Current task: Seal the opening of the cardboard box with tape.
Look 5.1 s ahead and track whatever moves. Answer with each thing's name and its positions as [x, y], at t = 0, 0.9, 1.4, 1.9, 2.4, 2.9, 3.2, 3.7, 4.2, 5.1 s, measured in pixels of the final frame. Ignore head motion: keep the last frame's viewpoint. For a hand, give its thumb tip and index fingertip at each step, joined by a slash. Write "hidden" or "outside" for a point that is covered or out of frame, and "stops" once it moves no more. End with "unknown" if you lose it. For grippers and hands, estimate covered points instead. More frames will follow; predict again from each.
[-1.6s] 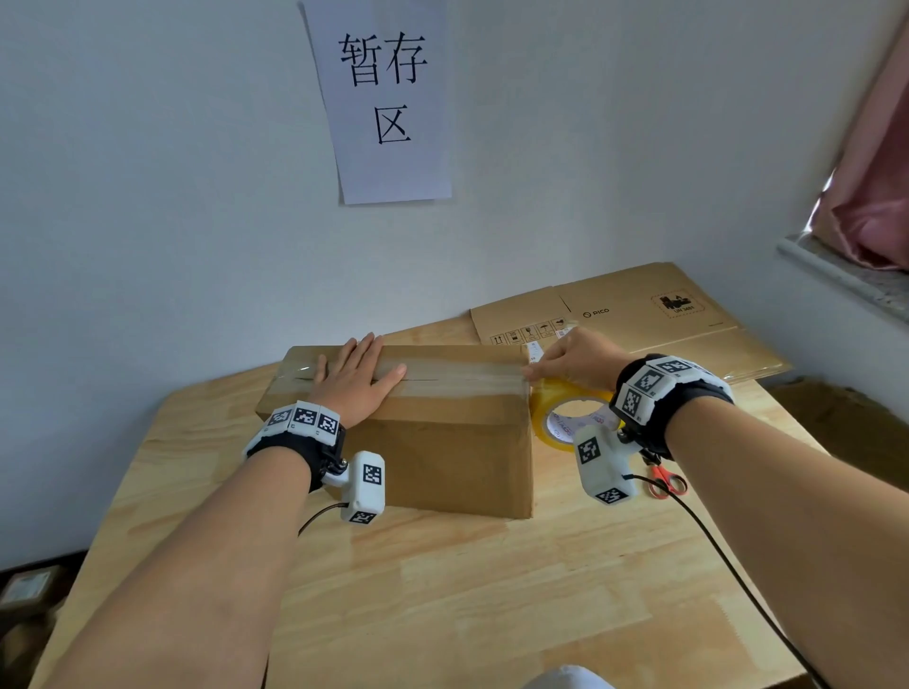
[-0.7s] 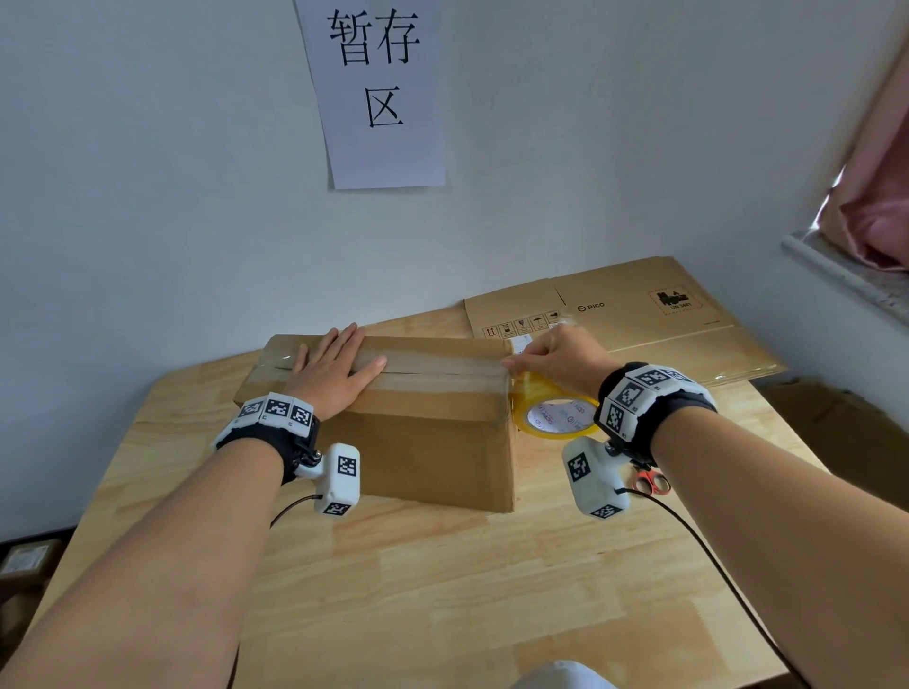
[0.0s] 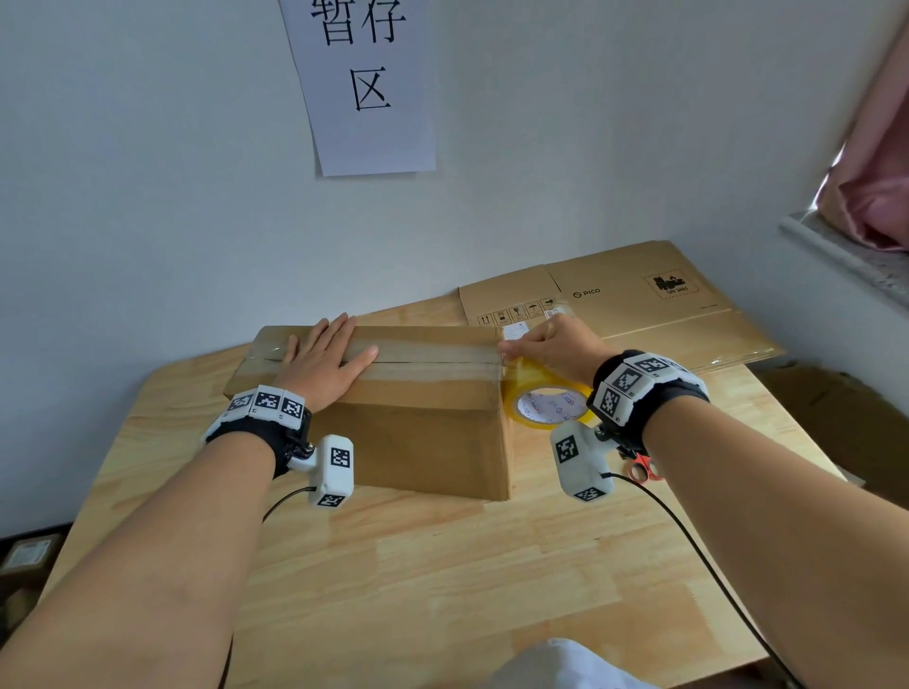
brown cardboard box: [386, 402] [387, 400] [382, 398] [383, 398] [378, 397] [350, 378] [340, 379] [342, 379] [347, 378] [342, 369]
yellow tape roll: [545, 395] [548, 396] [549, 396] [549, 401] [545, 401] [476, 418] [472, 419] [481, 418] [483, 422] [468, 407]
left hand: [373, 349]/[353, 319] [374, 349]/[354, 318] [470, 343]/[463, 311] [482, 347]/[478, 318] [487, 353]/[488, 321] [424, 352]/[444, 320] [425, 349]/[427, 323] [437, 353]/[431, 322] [444, 365]/[434, 324] [438, 359]/[435, 316]
right hand: [498, 342]/[509, 367] [496, 360]/[509, 365] [497, 357]/[511, 368] [493, 360]/[512, 373] [488, 359]/[500, 320] [430, 370]/[447, 328] [430, 369]/[449, 330] [457, 380]/[475, 387] [452, 388]/[496, 395] [518, 350]/[513, 386]

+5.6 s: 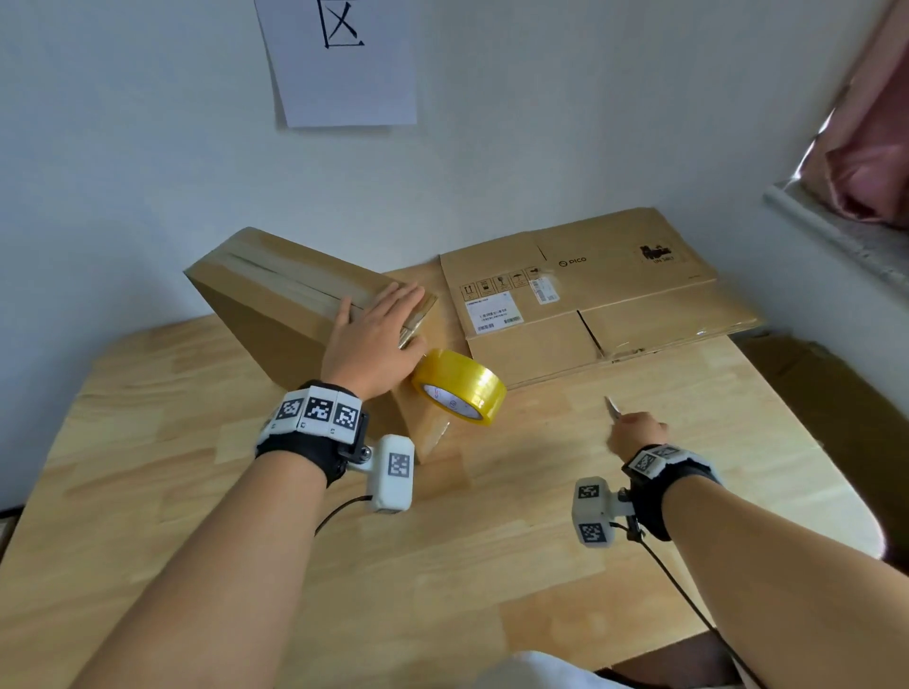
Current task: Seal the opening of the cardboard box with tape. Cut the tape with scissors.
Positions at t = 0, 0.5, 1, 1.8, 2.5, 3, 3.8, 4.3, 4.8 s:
brown cardboard box: [321, 338] [333, 323] [335, 321] [317, 321] [305, 312] [311, 310] [330, 296] [310, 306] [314, 307]
red-handled scissors: [616, 413] [621, 422] [605, 438] [552, 330] [332, 280] [335, 290] [321, 264] [313, 272] [306, 285]
left hand: [423, 331]/[421, 282] [427, 321]/[424, 275] [426, 319]/[421, 273] [406, 331]/[407, 283] [354, 348]/[368, 299] [350, 339]/[353, 289] [327, 264]/[329, 238] [330, 307]/[340, 282] [325, 333]/[346, 305]
right hand: [620, 434]/[616, 426] [614, 437]/[636, 423] [608, 445]/[610, 445] [545, 347]/[551, 337] [360, 293]/[367, 282] [364, 297]/[370, 288] [335, 275]/[366, 287] [333, 282]/[361, 297] [335, 291]/[358, 297]

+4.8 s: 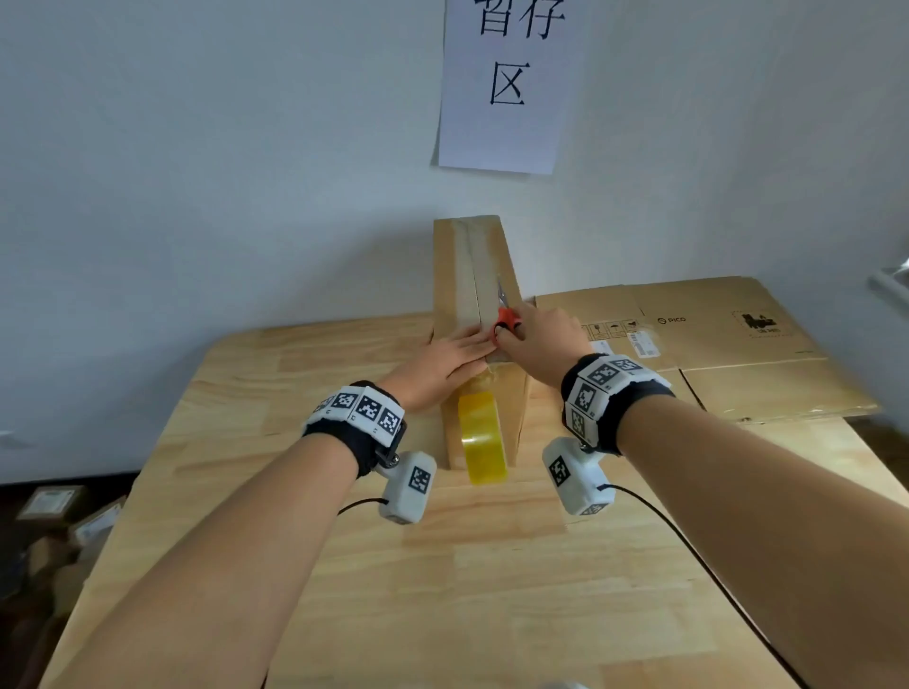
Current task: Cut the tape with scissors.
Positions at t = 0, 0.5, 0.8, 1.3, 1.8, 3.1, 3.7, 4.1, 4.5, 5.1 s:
yellow tape roll: [483, 436] [483, 436] [468, 427] [478, 427] [475, 429] [462, 437] stops
red-handled scissors: [506, 314] [504, 326] [504, 323] [509, 322] [508, 323] [522, 321] [535, 395] [515, 383] [517, 382] [503, 384]
left hand: [484, 360]/[500, 336] [425, 345]/[437, 348] [469, 380]/[454, 395] [479, 385]/[465, 391] [482, 388]/[483, 390] [486, 390]/[490, 390] [484, 390]/[489, 391] [488, 391]/[483, 398] [481, 390]/[481, 395] [480, 393]/[480, 399]
right hand: [500, 322]/[515, 330] [503, 340]/[510, 330] [501, 336]/[510, 337] [504, 333]/[514, 338] [505, 333]/[513, 336] [530, 338]/[522, 336] [521, 410]/[536, 421] [507, 400]/[523, 399] [517, 393]/[521, 402] [498, 400]/[505, 403]

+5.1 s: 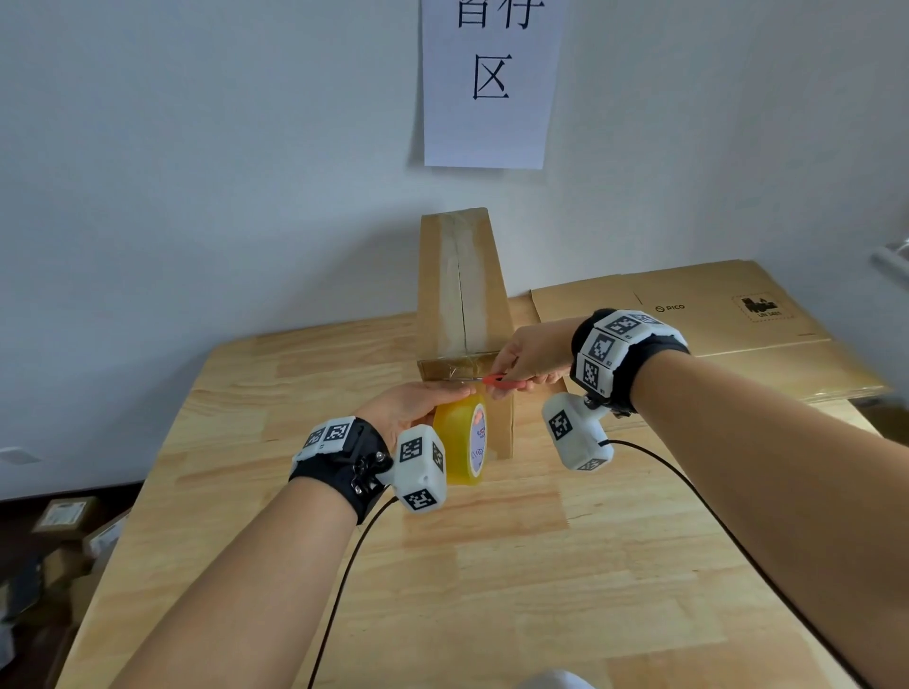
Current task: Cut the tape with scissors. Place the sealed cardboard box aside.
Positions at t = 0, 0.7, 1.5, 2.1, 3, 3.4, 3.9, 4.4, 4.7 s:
yellow tape roll: [462, 439] [446, 461] [513, 476] [577, 442] [800, 508] hidden hidden hidden hidden
red-handled scissors: [497, 381] [543, 417] [562, 525] stops
left hand: [472, 391]/[474, 397] [461, 426]/[463, 421] [521, 451]/[538, 442] [556, 424]/[588, 400] [650, 413]/[658, 411] [641, 404]/[654, 406] [411, 306]/[432, 297] [458, 355]/[455, 318] [475, 363]/[473, 311]
right hand: [490, 398]/[499, 400] [533, 437]/[542, 444] [589, 471]/[589, 474] [580, 404]/[583, 402] [786, 508]/[755, 472] [720, 411]/[718, 387] [490, 320]/[487, 302] [487, 329]/[484, 306] [486, 329]/[485, 304]

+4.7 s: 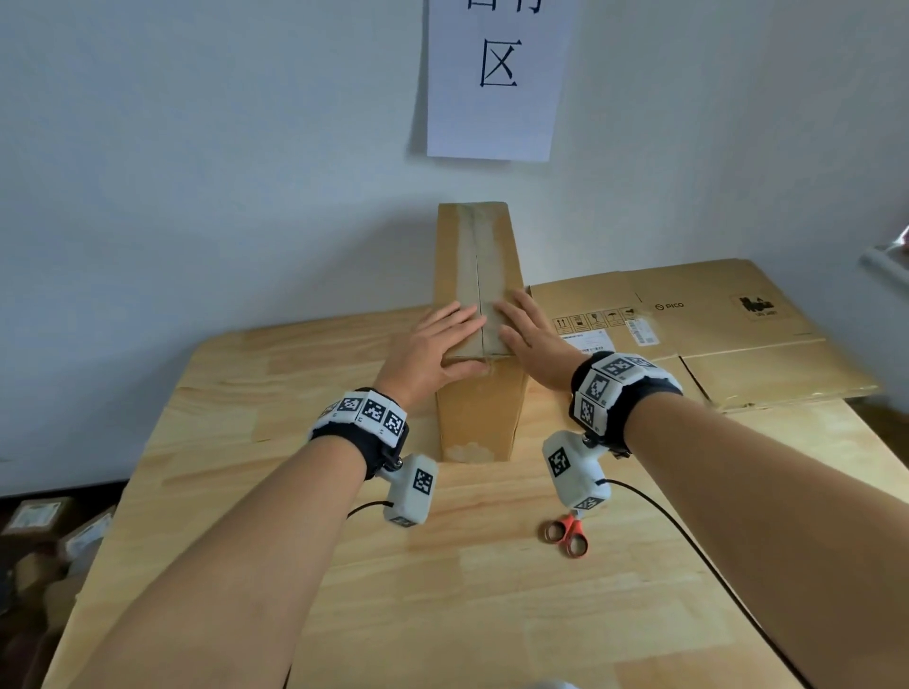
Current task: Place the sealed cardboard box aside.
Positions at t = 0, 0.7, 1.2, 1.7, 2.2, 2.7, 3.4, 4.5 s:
brown cardboard box: [479, 327] [481, 327] [478, 329] [469, 329] [474, 328] [474, 328] [470, 327] [516, 327]
left hand: [488, 365]/[485, 310] [493, 358]/[501, 321] [486, 319]/[485, 292] [456, 308]/[447, 282] [459, 307]/[453, 283] [459, 307]/[453, 283] [453, 308]/[457, 284] [451, 380]/[446, 390]
right hand: [499, 329]/[496, 303] [501, 329]/[496, 304] [502, 326]/[496, 302] [467, 314]/[509, 332] [482, 318]/[508, 345] [469, 337]/[514, 340] [471, 306]/[463, 282] [548, 305]/[557, 293]

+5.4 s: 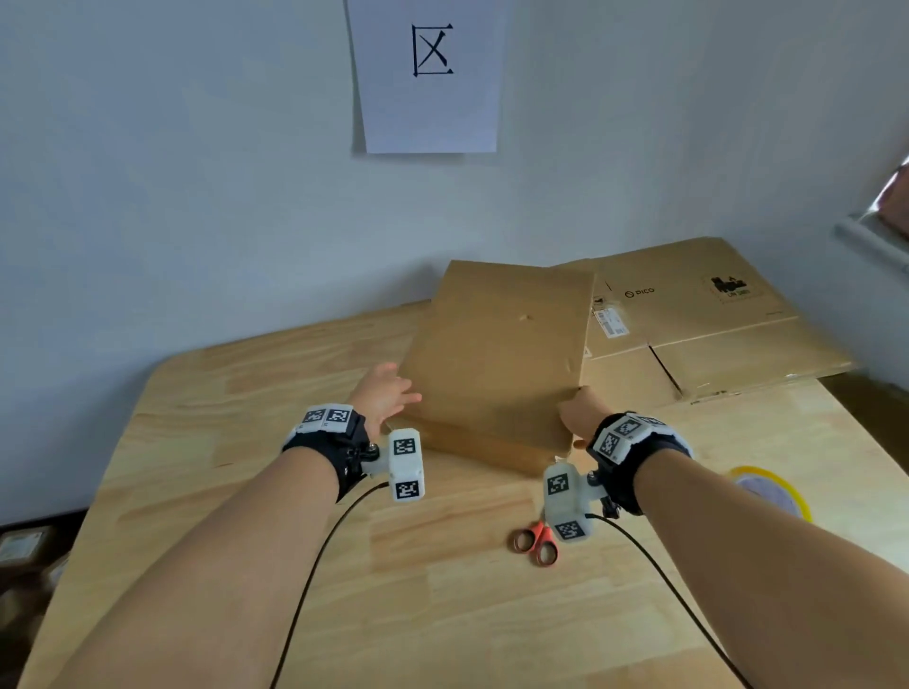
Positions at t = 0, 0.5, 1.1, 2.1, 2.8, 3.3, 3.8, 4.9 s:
brown cardboard box: [497, 362] [493, 357] [495, 356] [495, 325] [499, 359] [495, 362] [497, 347] [505, 354]
left hand: [405, 385]/[398, 369] [382, 375]/[387, 378] [377, 408]/[386, 389] [381, 302]/[373, 279] [335, 352]/[373, 356] [413, 338]/[407, 350] [455, 379]/[431, 360] [475, 358]/[468, 323]
right hand: [564, 409]/[566, 408] [565, 416]/[568, 412] [572, 422]/[570, 423] [578, 371]/[586, 386] [697, 277]/[701, 285] [676, 304]/[655, 306] [618, 305]/[664, 283] [673, 319]/[657, 310]

